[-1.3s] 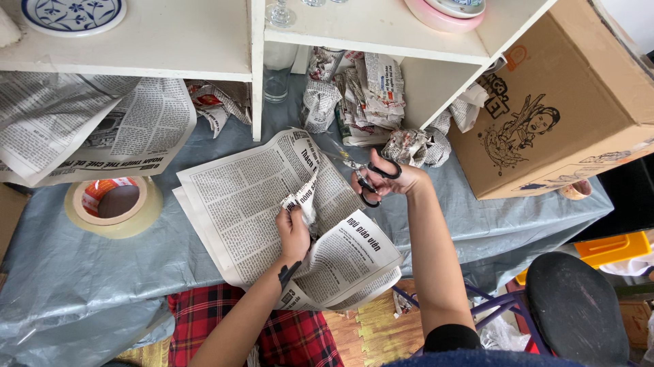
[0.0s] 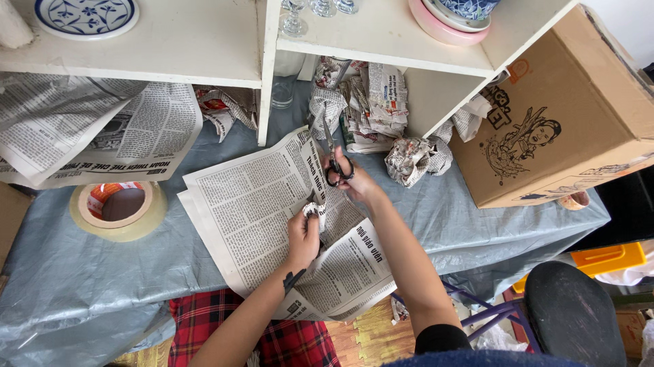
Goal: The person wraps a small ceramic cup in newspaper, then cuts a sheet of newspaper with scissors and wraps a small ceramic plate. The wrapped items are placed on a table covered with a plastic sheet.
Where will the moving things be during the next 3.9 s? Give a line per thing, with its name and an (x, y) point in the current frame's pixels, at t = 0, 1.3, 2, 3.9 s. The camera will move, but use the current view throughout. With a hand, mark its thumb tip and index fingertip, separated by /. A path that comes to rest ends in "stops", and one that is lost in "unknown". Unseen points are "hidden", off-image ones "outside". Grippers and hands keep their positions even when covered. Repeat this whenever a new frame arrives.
black-handled scissors: (333, 159) hidden (377, 208) (377, 208)
newspaper sheet: (291, 224) (284, 220) (283, 224) (315, 184)
left hand: (316, 214)/(320, 219) (312, 215)/(314, 225) (327, 264)/(321, 232) (273, 219)/(245, 159)
right hand: (335, 150)/(324, 169) (312, 108)/(312, 116) (352, 237)/(354, 216) (326, 237)/(322, 213)

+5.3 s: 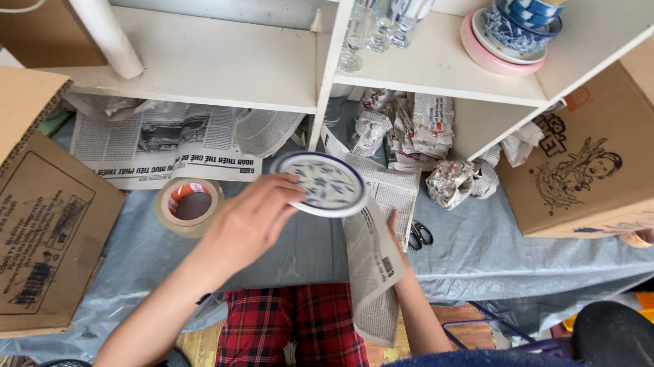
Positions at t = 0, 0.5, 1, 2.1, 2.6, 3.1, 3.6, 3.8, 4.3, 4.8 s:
newspaper sheet: (376, 229) (351, 234) (354, 239) (347, 205) (352, 203) (357, 200) (351, 186) (348, 186) (342, 184) (349, 200)
small blue and white ceramic plate: (321, 183) (348, 204) (337, 222) hidden hidden hidden hidden hidden hidden hidden
left hand: (298, 206)/(296, 192) (330, 211)/(339, 200) (320, 243)/(324, 235) (311, 211)/(297, 186) (362, 251)/(367, 226) (353, 246)/(361, 228) (348, 242)/(343, 199) (350, 245)/(343, 193) (354, 238)/(347, 215) (324, 236)/(330, 225)
right hand: (377, 226)/(354, 212) (347, 247)/(330, 229) (395, 250)/(381, 237) (389, 220)/(401, 214) (396, 231)/(415, 209) (396, 258)/(389, 248) (351, 207)/(348, 195) (350, 202)/(352, 191) (347, 200)/(344, 184) (374, 250)/(362, 234)

